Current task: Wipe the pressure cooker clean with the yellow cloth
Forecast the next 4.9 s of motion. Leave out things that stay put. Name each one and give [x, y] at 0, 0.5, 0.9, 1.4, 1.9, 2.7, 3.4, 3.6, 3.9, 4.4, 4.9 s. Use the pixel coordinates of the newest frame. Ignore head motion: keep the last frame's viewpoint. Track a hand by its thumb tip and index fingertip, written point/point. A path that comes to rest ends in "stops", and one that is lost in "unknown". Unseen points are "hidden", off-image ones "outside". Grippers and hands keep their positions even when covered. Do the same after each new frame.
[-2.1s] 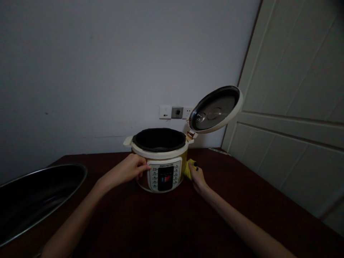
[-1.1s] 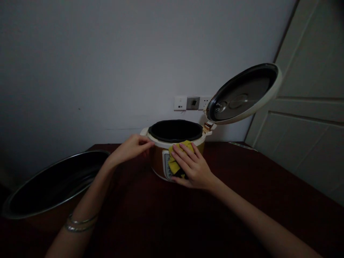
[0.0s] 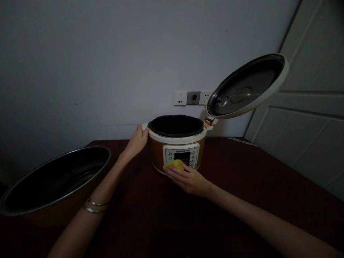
yellow and black cloth: [174, 166] [166, 154] [181, 160] [186, 169] [190, 159] [197, 167] [192, 168] [189, 161] [185, 173] [174, 161] [175, 153]
left hand: [148, 128]/[148, 127] [149, 129]/[148, 130] [149, 130]/[146, 124] [164, 153]/[173, 146] [163, 150]/[171, 144] [163, 148]/[171, 145] [164, 147]/[172, 146] [164, 145]/[171, 146] [164, 145]/[171, 146] [164, 141]/[170, 145] [164, 140]/[169, 146]
right hand: [175, 180]/[166, 174] [166, 168]/[157, 163] [183, 177]/[173, 174] [189, 183]/[180, 182] [193, 171]/[183, 167] [202, 176]/[192, 167] [195, 181]/[187, 177] [191, 175]/[183, 172] [187, 187]/[178, 183] [174, 177]/[166, 172] [175, 168]/[165, 163]

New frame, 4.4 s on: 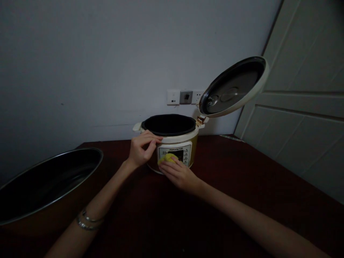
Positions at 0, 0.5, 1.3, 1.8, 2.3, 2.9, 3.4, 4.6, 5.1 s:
yellow and black cloth: [168, 159] [168, 151] [191, 159] [196, 167] [182, 179] [139, 174] [130, 154] [141, 153] [142, 153]
left hand: [157, 140]/[163, 144] [157, 140]/[162, 145] [157, 140]/[161, 146] [161, 145]/[167, 147] [187, 187]/[189, 176] [136, 169]/[140, 169] [131, 153]/[130, 152] [142, 148]/[148, 149] [141, 150]/[146, 147]
right hand: [168, 175]/[160, 171] [169, 167]/[158, 162] [195, 167]/[189, 158] [198, 172]/[195, 158] [195, 196]/[181, 187] [185, 220]/[168, 214] [188, 167]/[179, 158] [188, 153]/[190, 134] [188, 154]/[190, 135]

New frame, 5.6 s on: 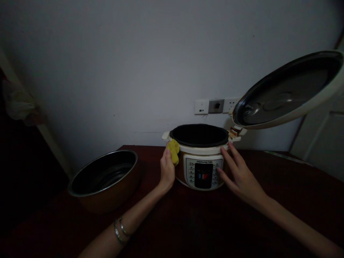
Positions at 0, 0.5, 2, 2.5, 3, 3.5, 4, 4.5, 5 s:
yellow and black cloth: [173, 151] [167, 157] [174, 164] [179, 174] [178, 151] [175, 155] [168, 159] [166, 146] [169, 152]
left hand: [170, 149]/[176, 145] [165, 150]/[171, 157] [172, 158]/[175, 161] [181, 171]/[181, 170] [179, 150]/[181, 148] [177, 155]/[179, 152] [170, 153]/[173, 161] [166, 143]/[170, 148] [170, 152]/[174, 152]

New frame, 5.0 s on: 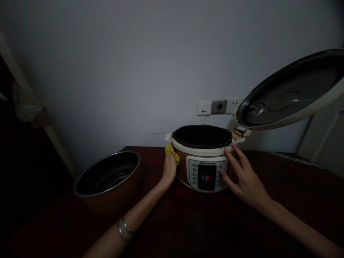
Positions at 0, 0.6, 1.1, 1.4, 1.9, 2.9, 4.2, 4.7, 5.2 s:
yellow and black cloth: [172, 153] [179, 169] [182, 173] [181, 173] [189, 162] [216, 177] [235, 168] [233, 174] [235, 173]
left hand: [173, 154]/[177, 154] [182, 171]/[179, 162] [184, 178]/[177, 163] [182, 178]/[177, 162] [187, 170]/[185, 152] [214, 190]/[218, 167] [201, 169]/[215, 165] [202, 170]/[214, 167] [202, 170]/[214, 168]
right hand: [222, 170]/[226, 149] [222, 170]/[226, 149] [222, 171]/[226, 149] [222, 171]/[226, 149] [223, 171]/[226, 149] [217, 173]/[210, 171] [236, 170]/[238, 160] [233, 171]/[236, 164] [236, 167]/[236, 159]

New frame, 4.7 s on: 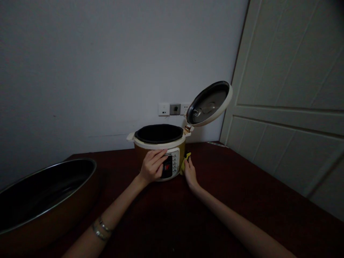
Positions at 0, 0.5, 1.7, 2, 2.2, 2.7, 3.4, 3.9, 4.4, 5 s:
yellow and black cloth: [185, 162] [187, 161] [183, 170] [171, 182] [160, 194] [145, 182] [166, 188] [181, 192] [179, 200] [166, 204]
left hand: [161, 162]/[170, 157] [161, 162]/[170, 158] [161, 163]/[169, 159] [161, 161]/[169, 159] [161, 159]/[169, 159] [151, 154]/[160, 154] [153, 156]/[159, 159] [148, 152]/[156, 150] [173, 198]/[173, 190] [167, 200]/[161, 198]

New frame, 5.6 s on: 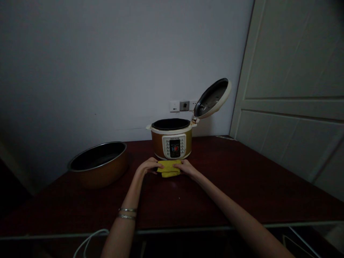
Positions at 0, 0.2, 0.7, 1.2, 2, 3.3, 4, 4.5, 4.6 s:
yellow and black cloth: [169, 168] [166, 163] [169, 165] [180, 163] [166, 163] [179, 163] [185, 160] [164, 166] [163, 165]
left hand: [166, 168]/[163, 167] [164, 160]/[162, 161] [166, 164]/[163, 165] [173, 163]/[168, 162] [162, 160]/[158, 160] [171, 161]/[170, 167] [154, 153]/[156, 155] [160, 154]/[160, 159] [164, 161]/[164, 162]
right hand: [173, 165]/[172, 166] [170, 162]/[167, 161] [173, 165]/[177, 164] [184, 161]/[188, 162] [172, 162]/[176, 164] unknown

